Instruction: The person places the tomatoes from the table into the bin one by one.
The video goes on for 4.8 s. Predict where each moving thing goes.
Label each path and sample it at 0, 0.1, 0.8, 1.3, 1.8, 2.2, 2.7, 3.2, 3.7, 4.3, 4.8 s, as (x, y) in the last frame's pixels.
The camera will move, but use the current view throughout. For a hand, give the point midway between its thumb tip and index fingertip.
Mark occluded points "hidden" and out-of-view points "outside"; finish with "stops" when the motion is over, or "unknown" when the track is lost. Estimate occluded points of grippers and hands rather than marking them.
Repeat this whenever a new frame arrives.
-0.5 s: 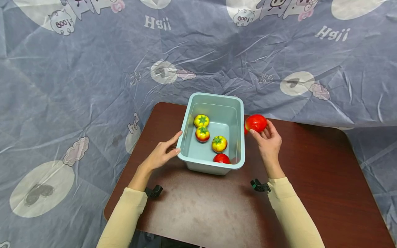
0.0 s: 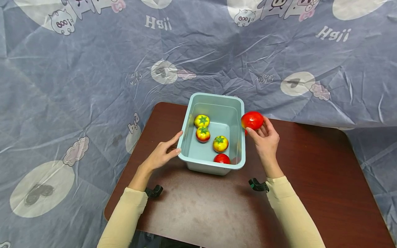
red and yellow tomato: (252, 121) (251, 120) (228, 126) (223, 129) stops
red and yellow tomato: (247, 129) (247, 129) (247, 129) (247, 129) (247, 129) (247, 129) (247, 129) (246, 130) (248, 129) (255, 125) (261, 122)
right hand: (258, 121) (257, 121) (251, 120) (253, 121) (257, 124) (255, 127) (251, 126) (250, 128) (253, 128) (263, 124) (268, 120)

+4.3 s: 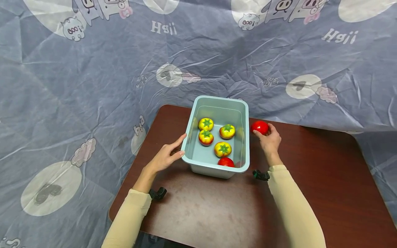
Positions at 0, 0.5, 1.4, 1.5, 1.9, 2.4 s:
red and yellow tomato: (260, 128) (265, 125) (247, 125) (245, 125) (225, 142) (227, 146)
right hand: (267, 126) (273, 122) (255, 124) (253, 124) (245, 128) (247, 129)

